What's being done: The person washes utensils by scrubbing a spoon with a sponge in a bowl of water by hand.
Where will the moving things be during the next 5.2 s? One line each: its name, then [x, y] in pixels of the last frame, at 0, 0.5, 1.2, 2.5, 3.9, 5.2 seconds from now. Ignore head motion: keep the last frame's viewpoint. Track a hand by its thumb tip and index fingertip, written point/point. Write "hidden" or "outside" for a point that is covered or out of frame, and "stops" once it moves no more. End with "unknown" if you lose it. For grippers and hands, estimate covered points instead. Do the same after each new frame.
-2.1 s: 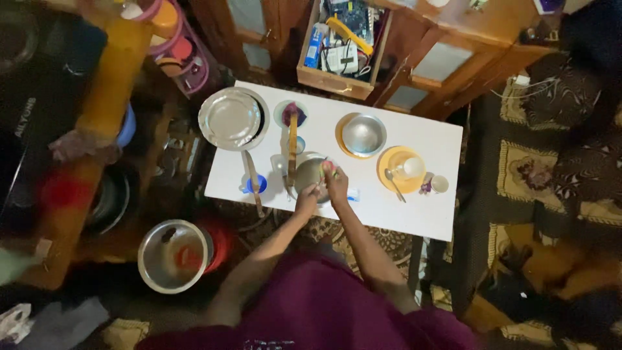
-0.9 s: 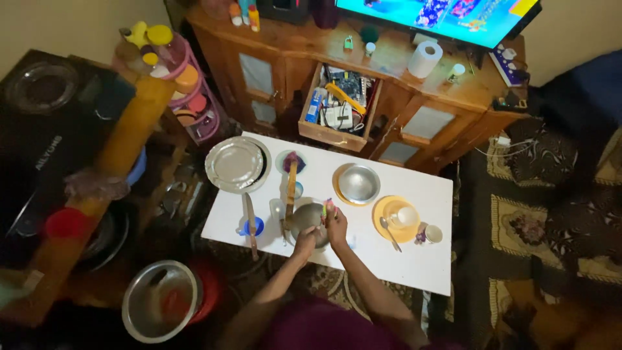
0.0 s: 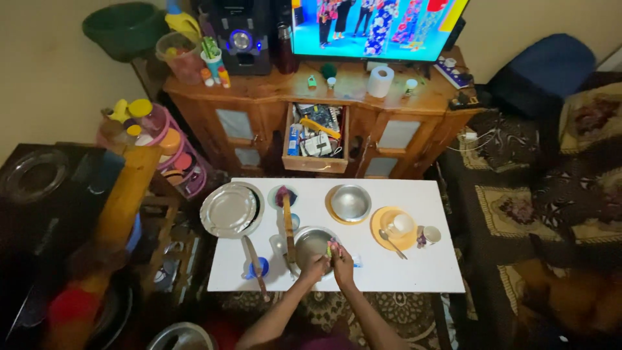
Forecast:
metal spoon: hidden hidden [317, 264] [314, 251] [317, 246] [319, 241]
multicoloured sponge: [331, 249] [323, 249] [320, 252] [319, 244] [330, 249] [328, 243]
left hand: [331, 250]/[332, 261] [318, 260]/[322, 269] [315, 261]/[321, 270] [312, 250]/[316, 264] [309, 257]/[311, 252] [316, 247]/[319, 248]
right hand: [333, 244]/[328, 241] [321, 245]/[321, 250] [316, 251]/[317, 249] [316, 239]/[316, 247] [329, 233]/[327, 238] [333, 226]/[327, 230]

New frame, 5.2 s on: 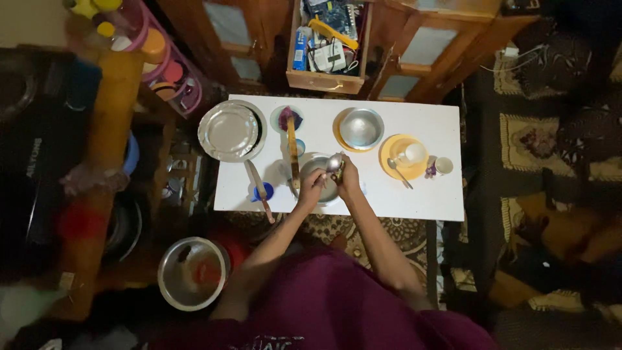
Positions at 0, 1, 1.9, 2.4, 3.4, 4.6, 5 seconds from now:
metal spoon: [328, 169] [320, 160] [313, 157] [326, 157] [310, 155] [331, 164] [324, 164]
multicoloured sponge: [337, 171] [340, 172] [328, 160] [335, 167] [327, 172] [347, 167] [343, 158]
left hand: [324, 175]/[327, 177] [320, 167]/[323, 169] [316, 166]/[315, 166] [331, 167]/[326, 158] [315, 160]/[313, 166] [330, 170]/[332, 168] [325, 168]/[326, 167]
right hand: [343, 155]/[337, 157] [339, 159]/[336, 158] [335, 146]/[326, 154] [343, 160]/[332, 154] [330, 169]/[330, 173] [346, 157]/[344, 168] [335, 153]/[337, 157]

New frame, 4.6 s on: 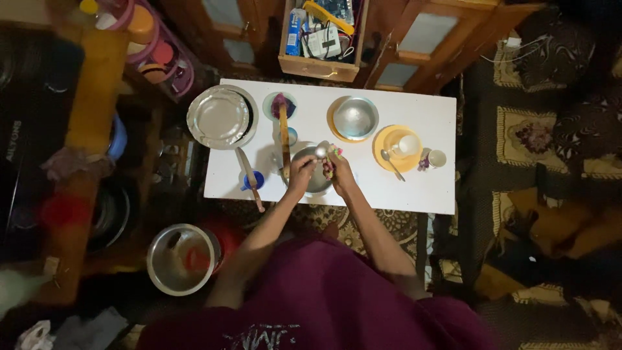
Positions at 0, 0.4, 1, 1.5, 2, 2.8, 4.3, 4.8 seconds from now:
metal spoon: [317, 156] [310, 155] [304, 154] [313, 151] [324, 152] stops
multicoloured sponge: [331, 159] [327, 151] [310, 151] [325, 149] stops
left hand: [316, 162]/[318, 160] [311, 160]/[312, 159] [305, 161]/[305, 156] [311, 159]/[314, 156] [319, 157]/[323, 163] [315, 156]/[320, 164] [320, 155]/[326, 165] [319, 157]/[321, 169]
right hand: [330, 149]/[328, 161] [319, 145]/[321, 150] [308, 148]/[306, 133] [327, 143]/[324, 149] [321, 144]/[338, 139] [317, 143]/[322, 145] [331, 136]/[327, 143] [324, 145]/[328, 148]

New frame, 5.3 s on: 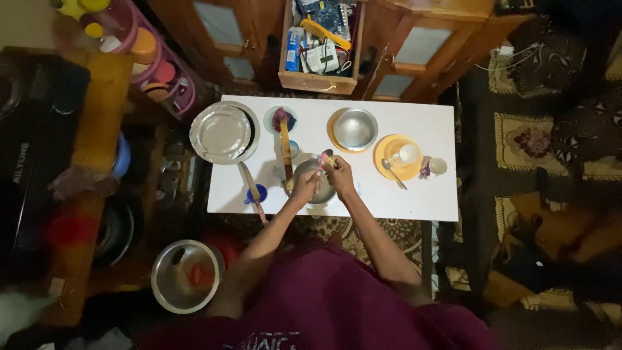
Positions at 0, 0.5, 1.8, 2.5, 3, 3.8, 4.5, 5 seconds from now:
multicoloured sponge: [326, 160] [331, 160] [328, 161] [328, 164] [321, 160] [329, 173] [317, 166] [322, 169]
left hand: [319, 171]/[319, 184] [322, 172]/[324, 183] [322, 172]/[324, 184] [320, 176]/[320, 182] [318, 177]/[315, 177] [313, 175]/[312, 172] [310, 175]/[315, 173] [314, 170]/[319, 173]
right hand: [324, 162]/[327, 167] [332, 155]/[328, 167] [324, 161]/[331, 167] [331, 153]/[324, 161] [314, 161]/[317, 166] [338, 162]/[331, 174] [311, 170]/[322, 166] [318, 168]/[327, 174]

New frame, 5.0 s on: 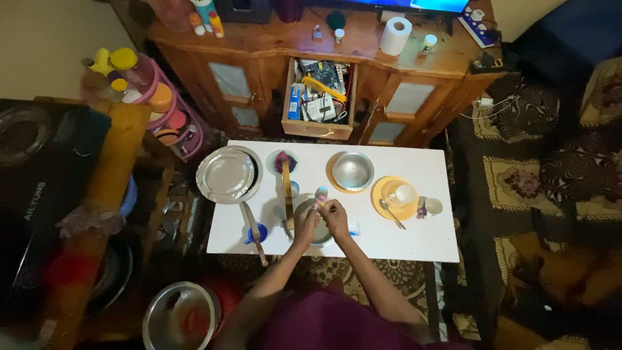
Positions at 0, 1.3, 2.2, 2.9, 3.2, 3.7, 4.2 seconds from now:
metal spoon: [320, 199] [311, 196] [305, 197] [294, 205] [292, 206] [297, 206] [301, 204]
multicoloured sponge: [322, 206] [323, 209] [329, 207] [318, 216] [314, 227] [309, 222] [303, 223]
left hand: [314, 207]/[319, 210] [298, 183]/[299, 184] [290, 197]/[293, 193] [297, 208]/[301, 204] [296, 210]/[300, 208] [296, 212]/[302, 209] [285, 210]/[296, 221]
right hand: [318, 206]/[326, 211] [320, 208]/[320, 213] [334, 193]/[328, 199] [318, 209]/[317, 207] [314, 222]/[312, 218] [314, 215]/[308, 218] [295, 221]/[303, 221]

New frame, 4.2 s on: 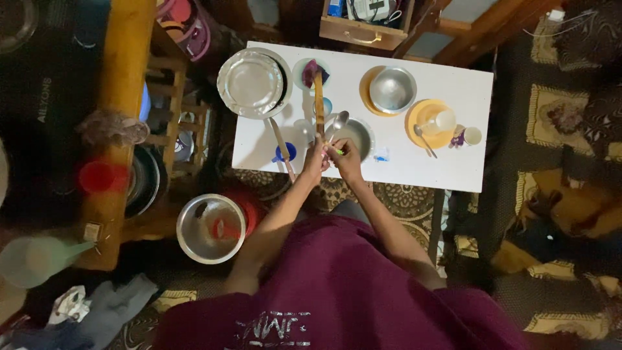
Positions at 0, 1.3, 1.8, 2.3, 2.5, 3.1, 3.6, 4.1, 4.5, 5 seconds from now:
metal spoon: [334, 129] [345, 144] [349, 139] [358, 142] [362, 142] [357, 136] stops
multicoloured sponge: [335, 151] [358, 134] [378, 130] [373, 132] [374, 132] [379, 141] [373, 131] [373, 134] [388, 127] [375, 132]
left hand: [317, 135]/[327, 148] [344, 149]/[345, 155] [345, 150]/[350, 153] [357, 148]/[359, 154] [361, 149]/[363, 156] [353, 149]/[357, 152] [355, 147]/[354, 149] [355, 148]/[358, 149] [353, 151]/[357, 154] [353, 151]/[356, 154]
right hand: [327, 148]/[335, 149] [357, 128]/[355, 138] [390, 122]/[377, 124] [372, 133]/[373, 132] [372, 133]/[378, 129] [382, 132]/[376, 132] [366, 128]/[367, 129] [368, 131]/[369, 130] [380, 121]/[382, 122] [368, 129]/[371, 128]

